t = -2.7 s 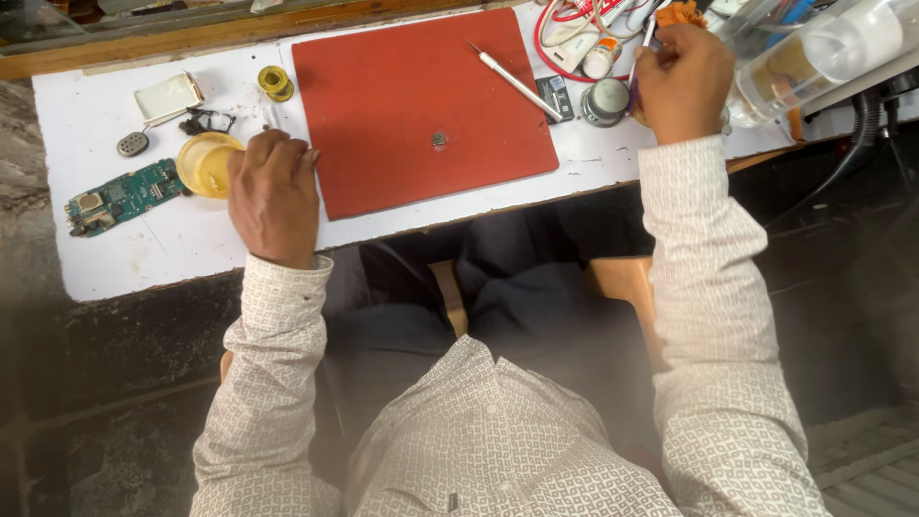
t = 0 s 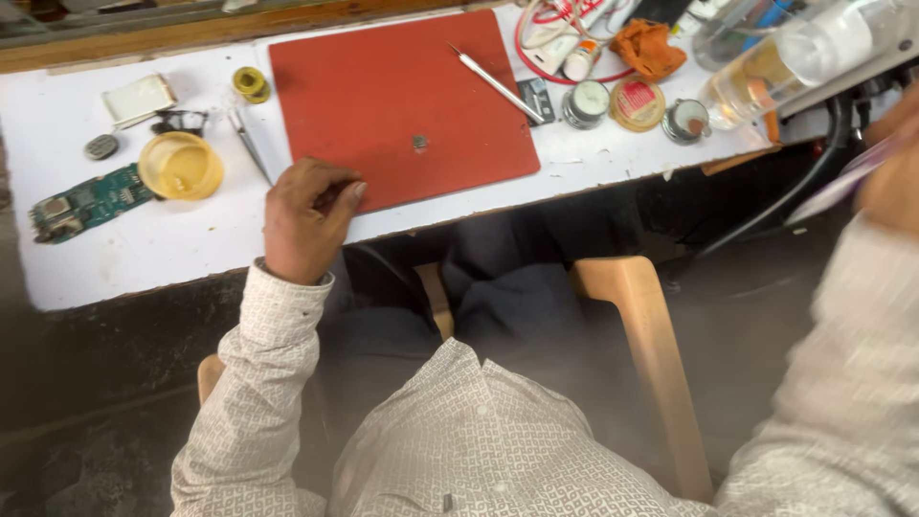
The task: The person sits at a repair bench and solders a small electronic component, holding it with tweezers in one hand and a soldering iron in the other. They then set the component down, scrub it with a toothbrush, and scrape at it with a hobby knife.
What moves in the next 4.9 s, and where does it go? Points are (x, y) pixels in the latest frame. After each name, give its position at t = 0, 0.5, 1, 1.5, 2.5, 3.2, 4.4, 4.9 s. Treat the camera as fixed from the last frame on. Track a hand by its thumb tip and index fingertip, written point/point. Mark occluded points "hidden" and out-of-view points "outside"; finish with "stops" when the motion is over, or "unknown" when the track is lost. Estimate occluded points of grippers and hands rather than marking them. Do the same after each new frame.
white and purple toothbrush: (847, 180) (493, 320) (460, 192) (466, 196) (453, 107) (477, 113) (454, 187) (445, 173)
left hand: (359, 187)/(354, 179) (390, 167)/(394, 159) (393, 166)/(424, 142) (396, 168)/(426, 146) (396, 168)/(421, 149) (414, 149)/(397, 162) (411, 142)/(398, 156) (412, 143)/(402, 156)
right hand: (910, 95)/(869, 105) (501, 363)/(489, 312) (471, 231)/(462, 188) (480, 239)/(469, 196) (461, 143)/(461, 110) (481, 156)/(481, 121) (474, 226)/(461, 191) (466, 221)/(455, 185)

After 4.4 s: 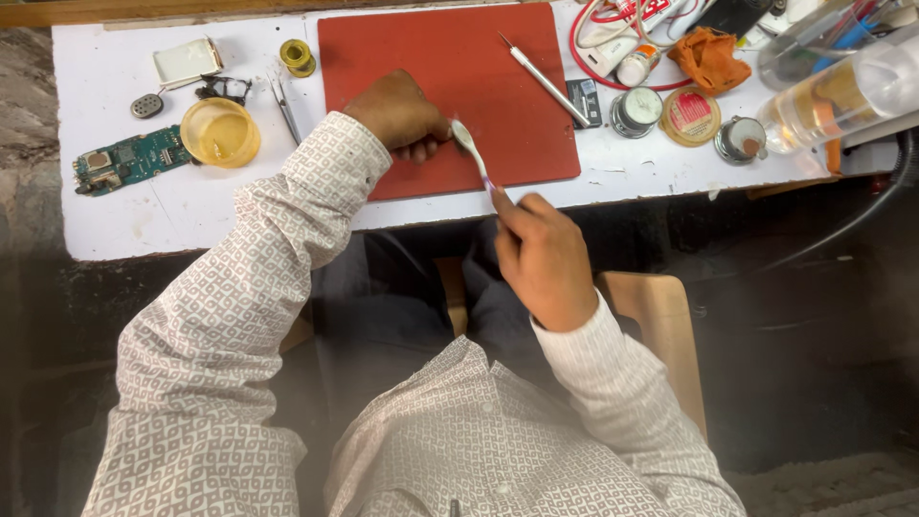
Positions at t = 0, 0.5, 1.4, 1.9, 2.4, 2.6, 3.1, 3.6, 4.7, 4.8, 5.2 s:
white and purple toothbrush: (487, 182) (479, 168) (489, 185) (486, 197) (484, 174) (488, 191) (501, 197) (499, 194) (479, 175) (484, 191) (485, 196)
left hand: (447, 133)/(433, 145) (448, 133)/(436, 146) (451, 132)/(434, 147) (452, 129)/(436, 148) (448, 133)/(438, 145) (450, 134)/(435, 148) (448, 132)/(435, 145) (455, 110)/(433, 114) (459, 129)/(435, 119) stops
right hand: (502, 225)/(493, 187) (495, 219)/(488, 181) (505, 229)/(496, 192) (499, 240)/(488, 200) (500, 222)/(489, 185) (502, 232)/(493, 192) (517, 247)/(506, 210) (518, 240)/(506, 204) (496, 226)/(489, 186) (502, 238)/(493, 196) (504, 243)/(494, 203)

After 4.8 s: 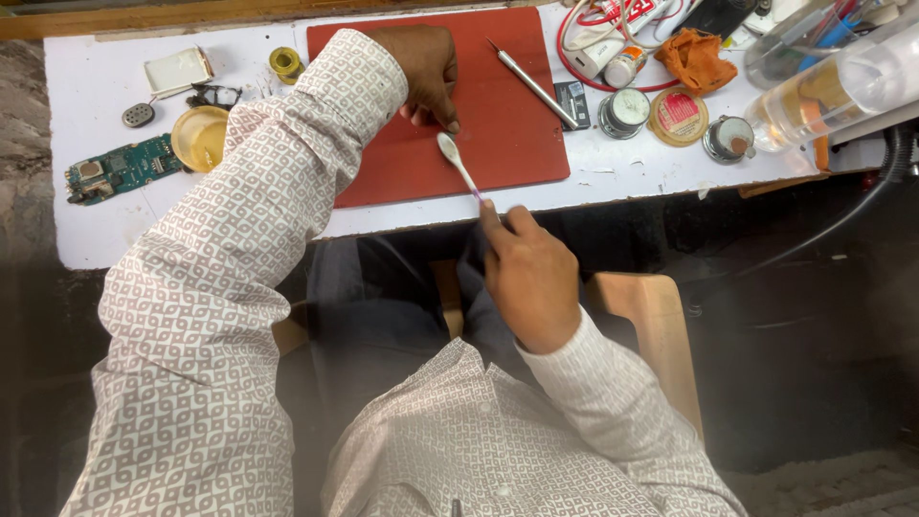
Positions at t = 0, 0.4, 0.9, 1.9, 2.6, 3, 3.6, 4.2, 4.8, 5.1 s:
white and purple toothbrush: (477, 194) (478, 199) (502, 209) (520, 182) (489, 180) (494, 190) (483, 165) (496, 189) (499, 172) (508, 174)
left hand: (452, 133)/(426, 122) (452, 135)/(425, 122) (455, 123)/(428, 117) (415, 185)/(418, 162) (465, 196)/(442, 137) stops
right hand: (496, 240)/(486, 199) (498, 246)/(486, 205) (523, 247)/(510, 210) (541, 224)/(537, 189) (509, 219)/(496, 187) (513, 225)/(499, 195) (510, 204)/(495, 174) (515, 229)/(503, 194) (516, 210)/(510, 174) (525, 211)/(520, 176)

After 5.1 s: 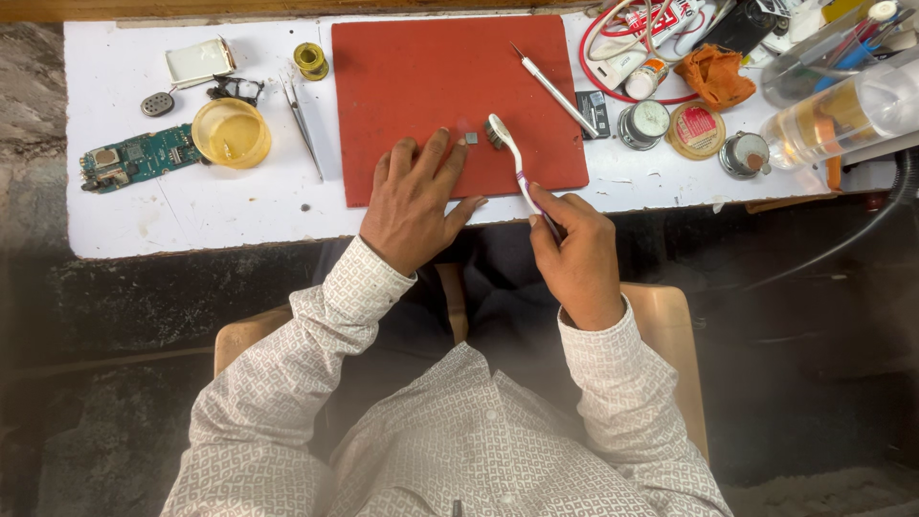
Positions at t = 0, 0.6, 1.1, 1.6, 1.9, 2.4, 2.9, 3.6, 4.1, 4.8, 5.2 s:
white and purple toothbrush: (521, 180) (576, 182) (579, 182) (547, 188) (516, 193) (503, 193) (496, 179) (502, 201) (496, 184) (506, 192) (493, 179)
left hand: (480, 204)/(458, 144) (506, 482)/(558, 463) outside (560, 465)/(571, 421) (461, 130)/(444, 131) (463, 136)/(449, 140) stops
right hand: (536, 217)/(533, 183) (575, 226)/(582, 191) (577, 232)/(587, 196) (554, 231)/(557, 205) (529, 236)/(527, 198) (518, 238)/(510, 201) (511, 222)/(503, 188) (516, 241)/(508, 205) (509, 229)/(502, 191) (520, 233)/(514, 198) (505, 227)/(499, 188)

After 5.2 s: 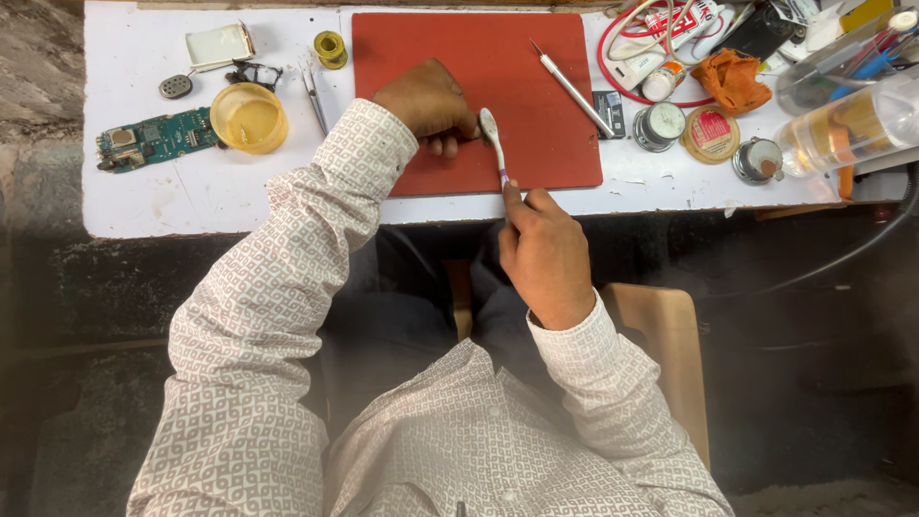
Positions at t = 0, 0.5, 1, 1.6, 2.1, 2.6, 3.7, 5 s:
white and purple toothbrush: (504, 177) (516, 211) (629, 212) (581, 214) (607, 200) (745, 75) (722, 83) (722, 83)
blue-handled hobby knife: (869, 63) (869, 63) (869, 63) (869, 63) (869, 63) (869, 63) (869, 63) (590, 260)
left hand: (471, 133)/(461, 136) (472, 131)/(458, 135) (488, 127)/(452, 120) (468, 134)/(464, 130) (464, 128)/(447, 130) (446, 115)/(441, 116) (444, 140)/(440, 133) (526, 229)/(530, 227)
right hand: (513, 225)/(509, 186) (529, 255)/(524, 218) (619, 257)/(629, 223) (579, 260)/(586, 223) (604, 239)/(618, 208) (720, 98)/(739, 79) unknown

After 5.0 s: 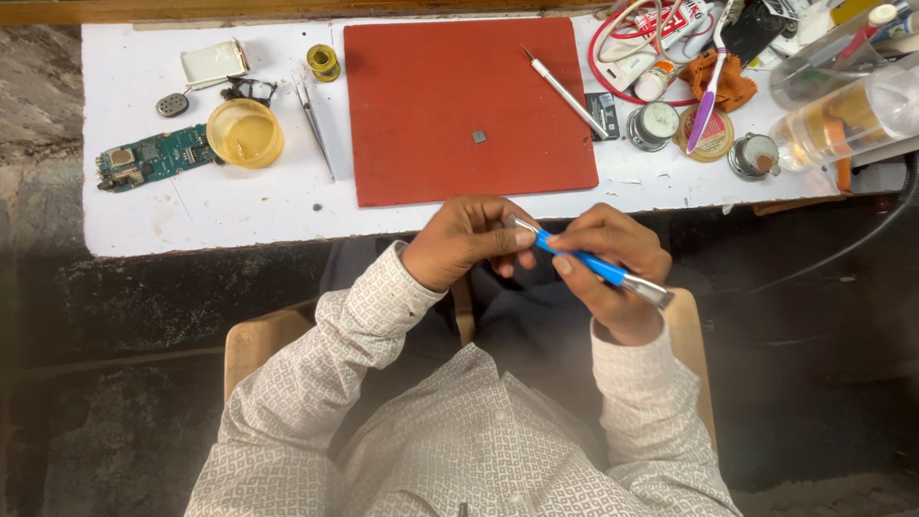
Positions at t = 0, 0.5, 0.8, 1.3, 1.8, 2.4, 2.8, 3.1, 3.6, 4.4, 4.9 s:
blue-handled hobby knife: (589, 261) (552, 149) (555, 162) (562, 176) (563, 172) (559, 171) (549, 173) (546, 175) (549, 182) (546, 177) (545, 176)
left hand: (524, 232)/(529, 230) (464, 137)/(444, 132) (471, 139)/(446, 136) (473, 154)/(457, 151) (439, 180)/(472, 155) (443, 188)/(473, 153) stops
right hand: (564, 252)/(567, 228) (529, 138)/(531, 124) (529, 150)/(528, 138) (535, 163)/(534, 152) (537, 166)/(539, 151) (533, 166)/(536, 152) (525, 169)/(528, 149) stops

